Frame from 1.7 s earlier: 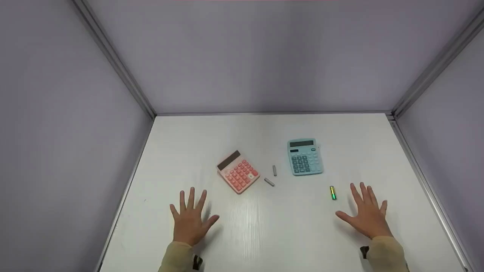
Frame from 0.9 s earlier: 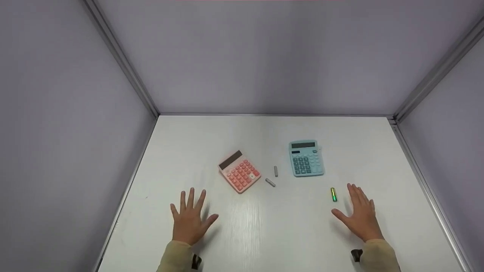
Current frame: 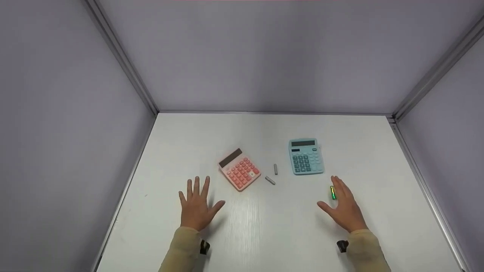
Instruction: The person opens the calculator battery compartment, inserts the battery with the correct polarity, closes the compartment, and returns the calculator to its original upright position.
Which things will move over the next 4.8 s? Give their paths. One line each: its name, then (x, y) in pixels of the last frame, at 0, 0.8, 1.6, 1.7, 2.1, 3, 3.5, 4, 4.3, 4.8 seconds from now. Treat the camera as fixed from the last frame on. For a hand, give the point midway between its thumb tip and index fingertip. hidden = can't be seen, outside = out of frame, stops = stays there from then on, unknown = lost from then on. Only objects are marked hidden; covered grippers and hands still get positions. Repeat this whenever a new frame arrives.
right hand: (324, 190) (292, 186) (269, 186) (266, 186) (259, 182) (260, 178) (257, 177) (256, 175) (253, 174) (249, 174)

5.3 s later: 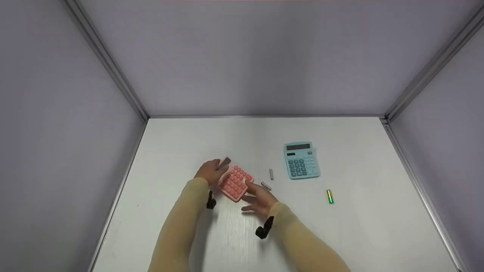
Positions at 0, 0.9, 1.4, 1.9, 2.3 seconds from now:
pink calculator: (234, 180) (235, 180) (237, 179) (242, 175) (246, 173)
right hand: (243, 182) (248, 182) (253, 179) (259, 176) (263, 174)

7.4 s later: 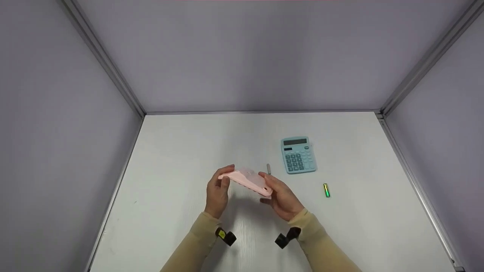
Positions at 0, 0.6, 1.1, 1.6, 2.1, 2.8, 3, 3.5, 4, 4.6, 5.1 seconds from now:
pink calculator: hidden (249, 181) (253, 186) (249, 201) (245, 206) stops
pink battery cover: hidden (244, 171) (247, 175) (243, 192) (239, 197) (243, 198) stops

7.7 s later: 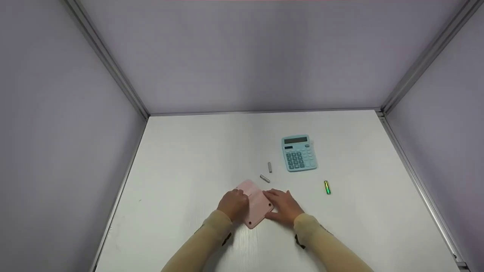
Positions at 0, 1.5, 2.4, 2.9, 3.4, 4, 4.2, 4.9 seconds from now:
pink battery cover: (245, 193) (243, 193) (243, 191) (243, 192) (242, 191) (217, 186) (208, 187) (206, 187)
left hand: (241, 201) (242, 195) (241, 189) (241, 192) (238, 189) (214, 185) (205, 186) (203, 187)

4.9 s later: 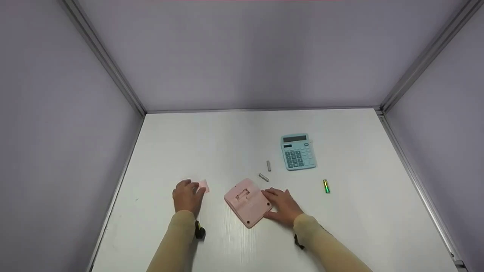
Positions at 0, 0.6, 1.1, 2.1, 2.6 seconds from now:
left hand: (201, 186) (233, 194) (242, 205) (241, 205) unknown

